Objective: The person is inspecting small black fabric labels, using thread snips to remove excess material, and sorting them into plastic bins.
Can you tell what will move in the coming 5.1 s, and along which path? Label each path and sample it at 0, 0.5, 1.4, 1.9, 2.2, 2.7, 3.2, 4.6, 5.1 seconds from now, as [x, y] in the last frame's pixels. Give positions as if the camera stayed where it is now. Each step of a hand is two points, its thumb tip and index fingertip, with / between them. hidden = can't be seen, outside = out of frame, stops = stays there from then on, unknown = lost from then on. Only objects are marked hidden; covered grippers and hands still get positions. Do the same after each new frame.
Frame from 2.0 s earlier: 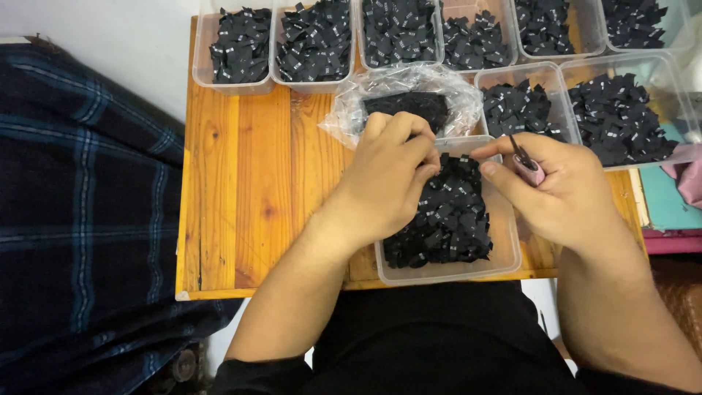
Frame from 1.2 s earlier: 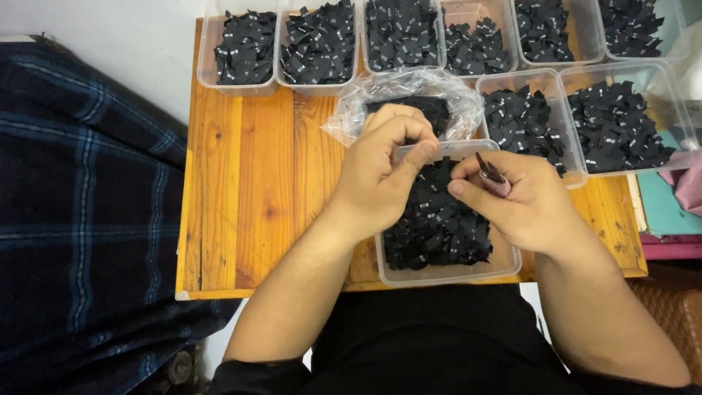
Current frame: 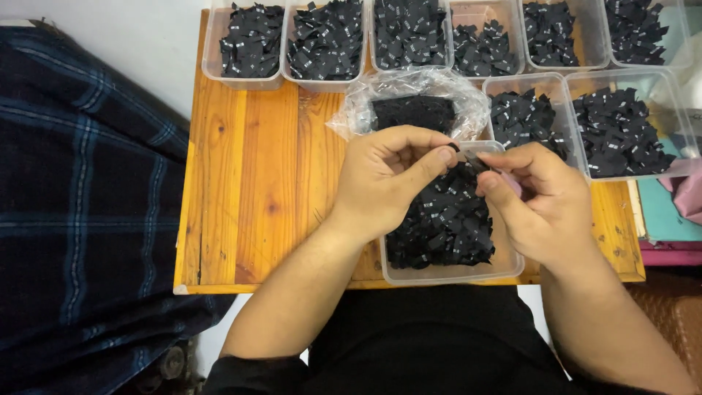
left hand: [450, 155]/[453, 145] [456, 159]/[453, 151] [455, 160]/[453, 156] [460, 165]/[460, 160] [460, 167]/[462, 161] [459, 166]/[459, 161] stops

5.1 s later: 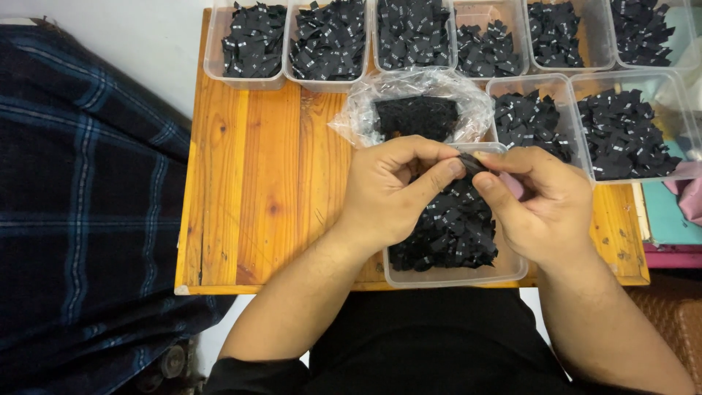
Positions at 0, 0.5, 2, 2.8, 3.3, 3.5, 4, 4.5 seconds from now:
pink-handled thread snips: [499, 178] [499, 142] [491, 124] [500, 138] [506, 136] [502, 137] [480, 158] [478, 157]
small black fabric label: [461, 158] [449, 142] [418, 130] [450, 140] [451, 139] [448, 138] [435, 129] [435, 130]
left hand: [461, 165]/[459, 159] [445, 147]/[447, 140] [418, 128]/[420, 125] [448, 151]/[442, 138] [448, 150]/[448, 139] [445, 148]/[447, 141] [434, 137]/[439, 136] [436, 138]/[439, 138]
right hand: [480, 175]/[484, 161] [482, 136]/[484, 130] [483, 128]/[474, 111] [456, 141]/[457, 136] [459, 135]/[461, 139] [458, 137]/[459, 140] [468, 160]/[467, 145] [463, 159]/[463, 145]

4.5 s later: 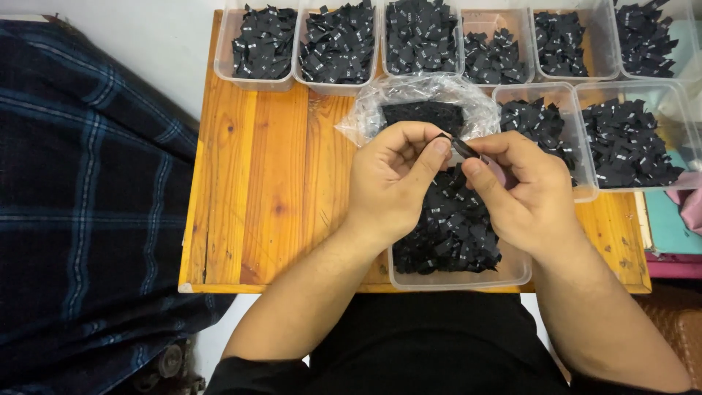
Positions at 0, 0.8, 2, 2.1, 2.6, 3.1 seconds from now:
pink-handled thread snips: [485, 162] [482, 159] [496, 121] [493, 112] [501, 123] [557, 109]
small black fabric label: [444, 135] [443, 133] [434, 126] [432, 125] [449, 135] [496, 113]
left hand: [445, 142]/[448, 143] [444, 139]/[447, 140] [429, 132]/[436, 121] [429, 131]/[437, 123] [446, 146]/[442, 112] [413, 124]/[415, 110]
right hand: [469, 164]/[470, 151] [466, 158]/[467, 151] [456, 129]/[445, 125] [460, 124]/[445, 110] [460, 130]/[466, 144] [503, 113]/[506, 127]

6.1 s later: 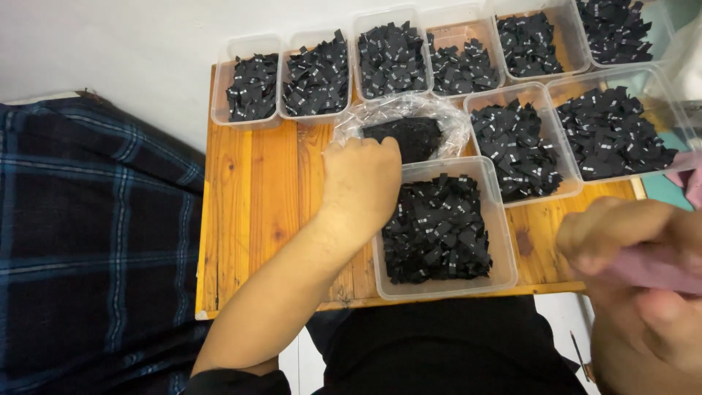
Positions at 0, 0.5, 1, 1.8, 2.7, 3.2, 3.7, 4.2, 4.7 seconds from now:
pink-handled thread snips: [653, 270] [614, 214] [473, 173] [487, 162] [467, 177] [428, 160] stops
small black fabric label: hidden hidden [426, 172] [431, 151] [401, 138] stops
left hand: [365, 174]/[380, 168] [350, 162]/[369, 169] [419, 165]/[422, 144] [432, 145]/[426, 144] [404, 140]/[409, 141] stops
right hand: [643, 290]/[666, 268] [551, 221]/[587, 209] [435, 179]/[437, 179] [440, 163]/[444, 158] [457, 150]/[435, 161] [433, 158]/[424, 185] stops

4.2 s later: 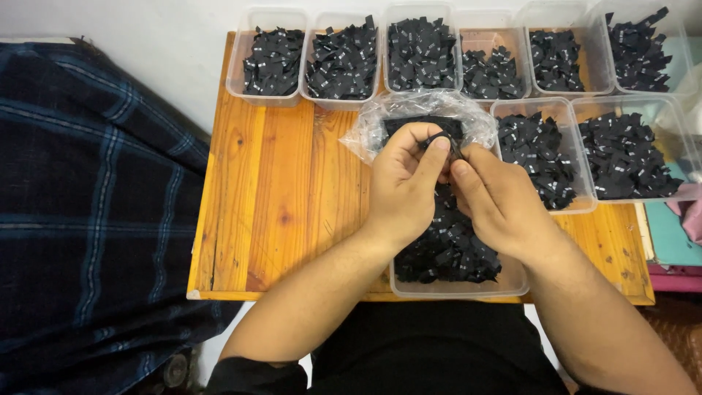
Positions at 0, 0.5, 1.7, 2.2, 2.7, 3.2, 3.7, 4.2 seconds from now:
pink-handled thread snips: [458, 157] [458, 156] [454, 153] [475, 145] [480, 141] [505, 157] [506, 152] [515, 145]
small black fabric label: [440, 137] [440, 137] [436, 136] [447, 140] [422, 134] [443, 154] [454, 161] [462, 147]
left hand: [440, 138]/[446, 139] [442, 138]/[449, 140] [439, 138]/[444, 139] [442, 138]/[437, 136] [425, 138]/[412, 137] [450, 165]/[447, 119] [448, 172]/[459, 126] [460, 160]/[460, 147]
right hand: [461, 158]/[453, 186] [463, 156]/[454, 185] [458, 154]/[451, 191] [475, 146]/[463, 139] [475, 148]/[464, 106] [470, 155]/[474, 140] [471, 156]/[472, 149] [472, 150]/[478, 152]

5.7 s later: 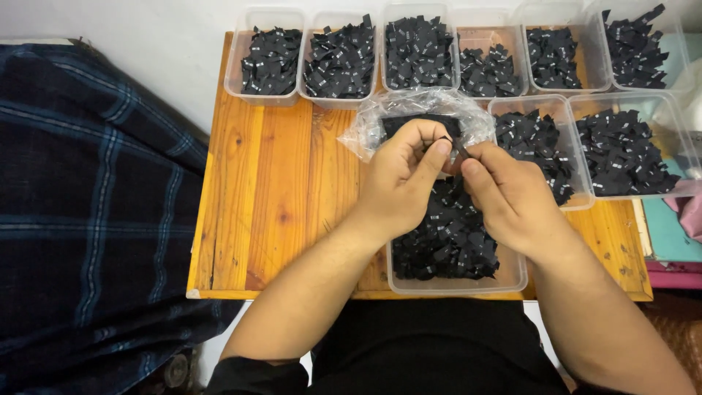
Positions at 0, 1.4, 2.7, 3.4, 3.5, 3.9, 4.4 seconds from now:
pink-handled thread snips: [465, 157] [461, 144] [499, 139] [495, 151] [495, 151] [495, 151] [504, 169]
left hand: [445, 142]/[452, 146] [438, 135]/[443, 136] [422, 64]/[404, 35] [414, 189]/[412, 194] [413, 197]/[412, 199] [422, 186]/[419, 191] [450, 170]/[455, 169]
right hand: [474, 156]/[454, 170] [469, 146]/[456, 176] [490, 140]/[486, 114] [482, 150]/[477, 126] [482, 149]/[477, 125] [484, 148]/[476, 126] [467, 176]/[469, 170]

